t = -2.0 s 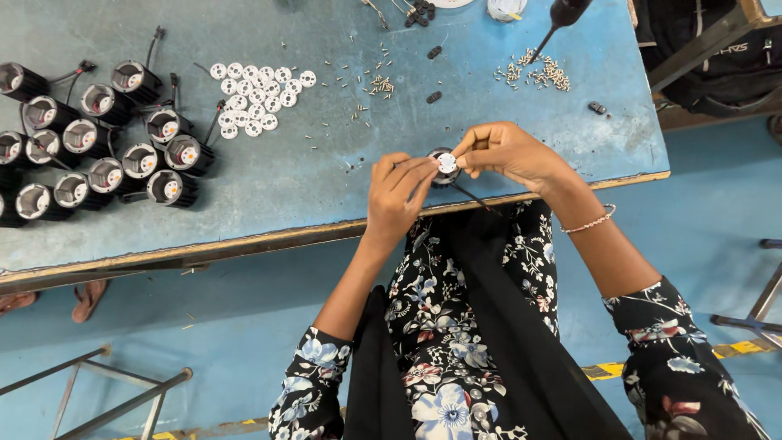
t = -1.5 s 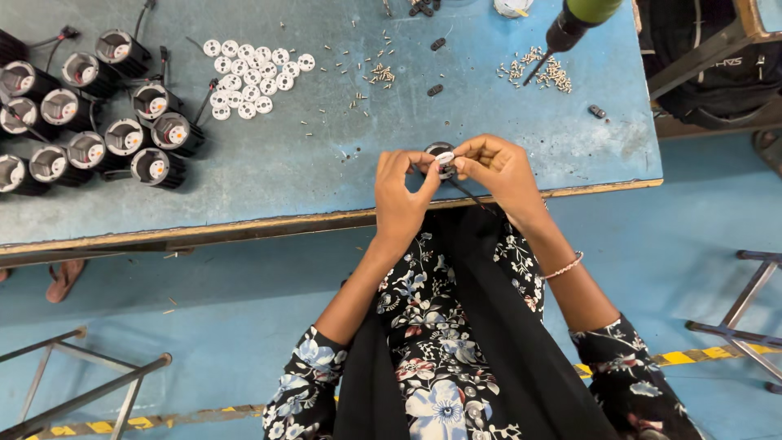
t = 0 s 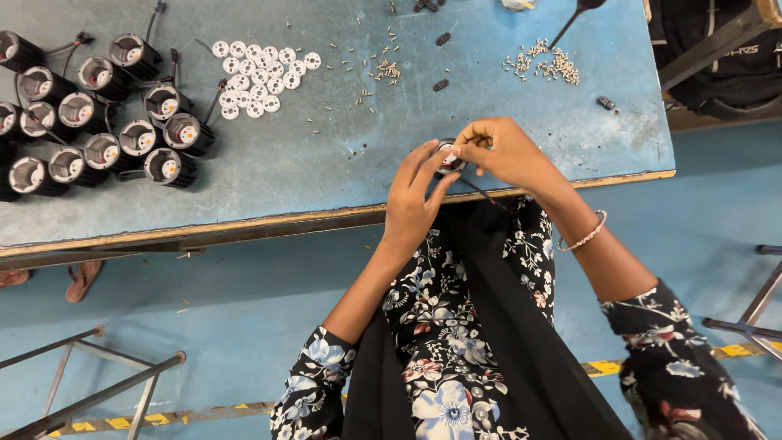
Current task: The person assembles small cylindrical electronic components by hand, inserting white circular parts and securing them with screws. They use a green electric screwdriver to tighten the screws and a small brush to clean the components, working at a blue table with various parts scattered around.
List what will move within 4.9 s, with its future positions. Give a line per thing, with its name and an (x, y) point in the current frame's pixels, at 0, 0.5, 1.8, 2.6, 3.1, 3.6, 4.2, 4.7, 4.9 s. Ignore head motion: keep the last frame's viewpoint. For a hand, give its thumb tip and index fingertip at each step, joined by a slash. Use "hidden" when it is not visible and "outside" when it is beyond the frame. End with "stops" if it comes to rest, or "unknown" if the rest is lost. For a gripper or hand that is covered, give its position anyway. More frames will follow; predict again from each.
black cylindrical lamp housing with cable: (447, 159) (450, 162) (449, 166) (467, 191) (467, 204) (452, 180) (454, 186) stops
white circular LED holder disc: (448, 155) (451, 160) (449, 166) (467, 188) (465, 201) (452, 180) (454, 186) stops
left hand: (456, 176)/(445, 147) (457, 183)/(449, 160) (455, 191)/(446, 162) (472, 218)/(463, 188) (466, 231)/(462, 198) (458, 206)/(449, 177) (460, 209)/(452, 185) stops
right hand: (453, 151)/(458, 156) (461, 155)/(467, 158) (474, 179)/(476, 174) (484, 206)/(486, 202) (480, 211)/(491, 210) (468, 202)/(467, 161) (467, 203)/(469, 170) stops

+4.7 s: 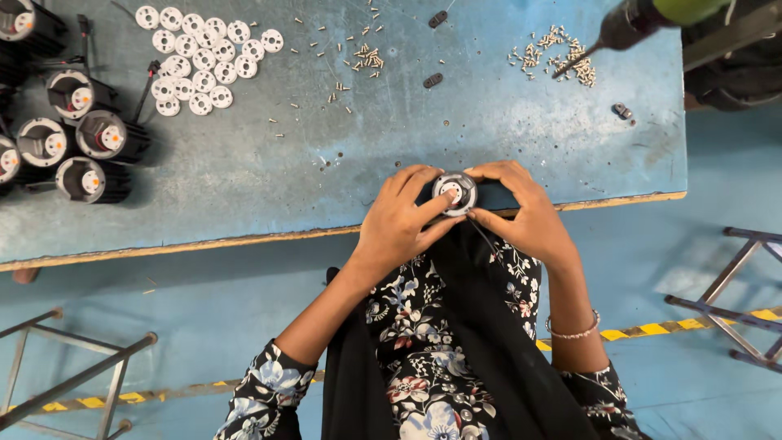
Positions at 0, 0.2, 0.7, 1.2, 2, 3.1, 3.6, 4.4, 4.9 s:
right hand: (470, 214)/(471, 175) (469, 219)/(470, 180) (468, 223)/(471, 185) (467, 226)/(470, 190) (464, 224)/(469, 190) (585, 86)/(592, 83) (587, 71)/(586, 65) (524, 50)/(528, 38) (525, 39)/(531, 33)

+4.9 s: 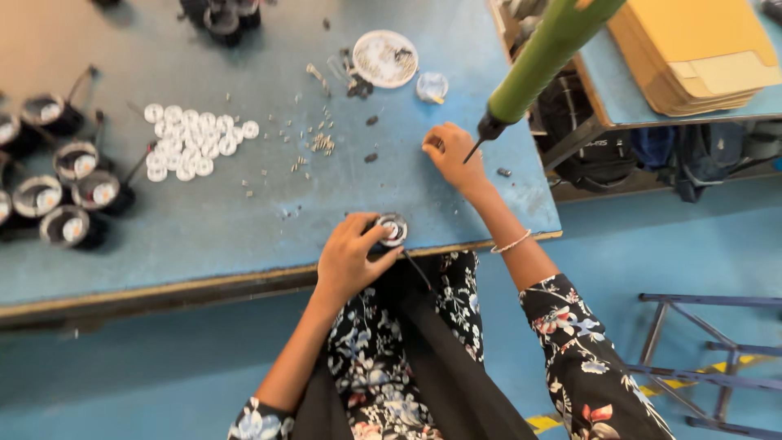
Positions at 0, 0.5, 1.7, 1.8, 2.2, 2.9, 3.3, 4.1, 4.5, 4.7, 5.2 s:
black cylindrical lamp housing with cable: (389, 231) (389, 230) (390, 229) (389, 229) (390, 229) (390, 227) (400, 232) (401, 245) stops
white circular LED holder disc: (390, 230) (389, 229) (390, 229) (390, 229) (390, 229) (392, 226) (400, 231) (401, 245) stops
green electric screwdriver: (541, 59) (541, 59) (541, 59) (541, 59) (516, 96) (547, 95) (528, 77) (513, 188) (501, 181) (494, 180) (483, 172)
small silver screw: hidden hidden (446, 149) (448, 152) (464, 164) (476, 168) (452, 142) (396, 215) (391, 215) (391, 213) hidden
left hand: (396, 250)/(386, 232) (396, 250)/(384, 234) (397, 248)/(386, 232) (398, 248)/(386, 232) (397, 246)/(386, 230) (399, 243)/(389, 225) (409, 249)/(399, 231) (406, 263)/(399, 243) stops
right hand: (426, 149)/(428, 146) (429, 148)/(434, 146) (446, 149)/(449, 149) (448, 152)/(453, 150) (463, 167)/(466, 159) (493, 181)/(482, 137) (530, 67)/(528, 52) (557, 198)/(493, 175) (522, 200)/(471, 177) (512, 201)/(463, 178) (474, 190)/(445, 174)

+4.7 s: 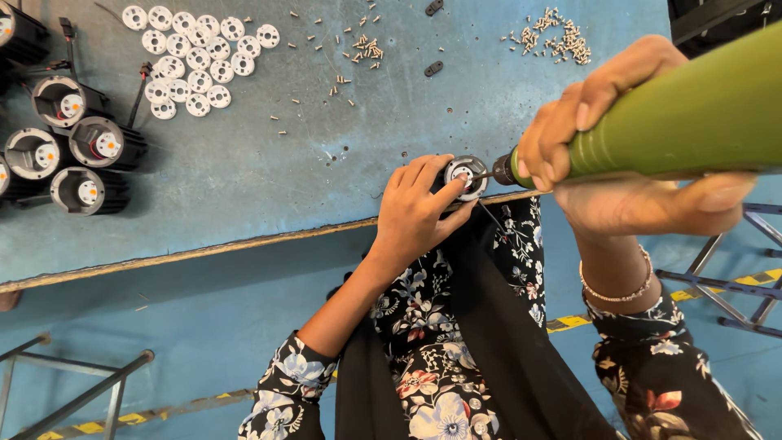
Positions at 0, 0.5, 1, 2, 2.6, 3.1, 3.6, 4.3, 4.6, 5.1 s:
black cylindrical lamp housing with cable: (464, 178) (465, 178) (454, 170) (457, 164) (457, 164) (457, 164) (457, 164) (462, 166) (454, 156) (450, 152)
white circular LED holder disc: (463, 177) (462, 176) (453, 170) (452, 160) (452, 160) hidden hidden (460, 165) (454, 156) (451, 152)
green electric screwdriver: (660, 120) (643, 106) outside outside outside outside outside outside outside outside
small silver screw: hidden hidden hidden hidden hidden (480, 162) (498, 184) (516, 208) (516, 203) (529, 198)
left hand: (467, 202)/(462, 178) (470, 201)/(466, 177) (464, 192)/(449, 156) (444, 13)/(427, 2) (444, 11)/(435, 10) (478, 167)/(462, 162) (492, 171)/(472, 163) (487, 188)/(433, 144) (474, 170)/(428, 133) (459, 176)/(442, 140)
right hand: (741, 205)/(597, 112) (658, 175)/(565, 105) outside/(775, 73) outside outside/(738, 102) outside outside outside/(767, 67) outside/(777, 65) outside/(769, 69)

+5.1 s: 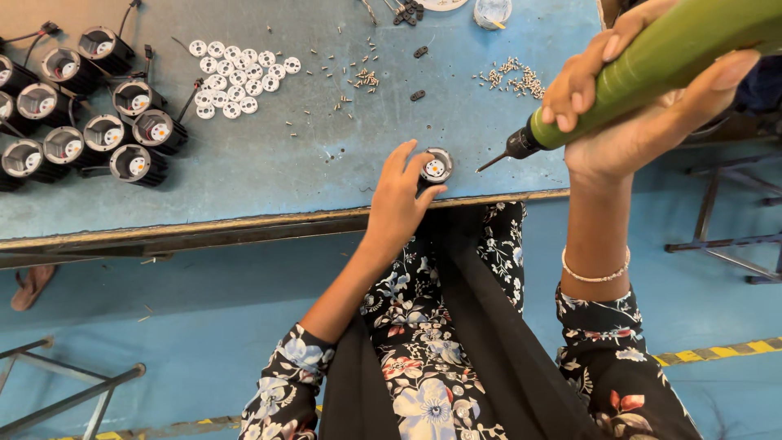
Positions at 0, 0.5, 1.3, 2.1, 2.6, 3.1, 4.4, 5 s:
green electric screwdriver: (648, 64) (634, 52) outside outside outside outside (595, 41) (606, 71)
small silver screw: (478, 171) (474, 168) (456, 139) (462, 131) hidden hidden hidden hidden
left hand: (441, 187)/(427, 156) (443, 188)/(436, 166) (445, 191)/(436, 170) (445, 187)/(436, 169) (445, 183)/(435, 165) (448, 183)/(438, 163) (451, 182)/(435, 156) (449, 190)/(440, 145)
right hand: (755, 89)/(617, 78) (735, 82)/(598, 71) (617, 58)/(528, 52) (605, 42)/(518, 49) (582, 39)/(503, 52) (573, 45)/(492, 58) (628, 34)/(516, 49) (606, 114)/(517, 92)

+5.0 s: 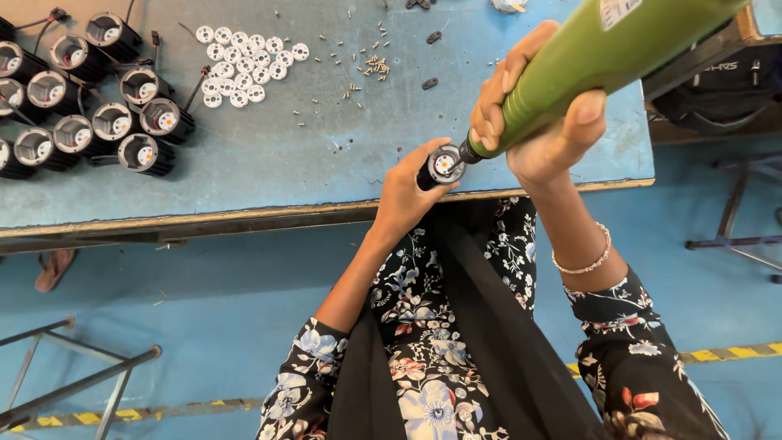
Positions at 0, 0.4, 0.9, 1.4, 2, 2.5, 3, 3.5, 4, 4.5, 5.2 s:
black cylindrical lamp housing with cable: (444, 166) (444, 166) (445, 166) (445, 164) (455, 174) (461, 203) (457, 193) (454, 192) (447, 198) (447, 202) (437, 151)
white circular LED holder disc: (445, 165) (445, 164) (446, 163) (447, 164) (456, 172) (461, 200) (458, 195) hidden hidden hidden hidden
green electric screwdriver: (580, 64) (555, 61) (559, 74) (549, 93) (672, 61) (523, 30) stops
left hand: (456, 184)/(446, 138) (457, 184)/(445, 139) (458, 186)/(448, 139) (461, 185)/(449, 142) (470, 192)/(457, 148) (499, 221)/(451, 182) (478, 222)/(472, 172) (429, 173)/(474, 190) (424, 173)/(471, 209) (427, 171)/(458, 214) (411, 124)/(426, 120)
right hand: (603, 105)/(518, 83) (604, 106)/(521, 79) (645, 88)/(521, 107) (604, 119)/(488, 124) outside (473, 222)/(466, 210) (475, 220)/(472, 217) (469, 223)/(474, 211) (468, 222)/(472, 214) (462, 229)/(469, 223) (440, 175)/(448, 172)

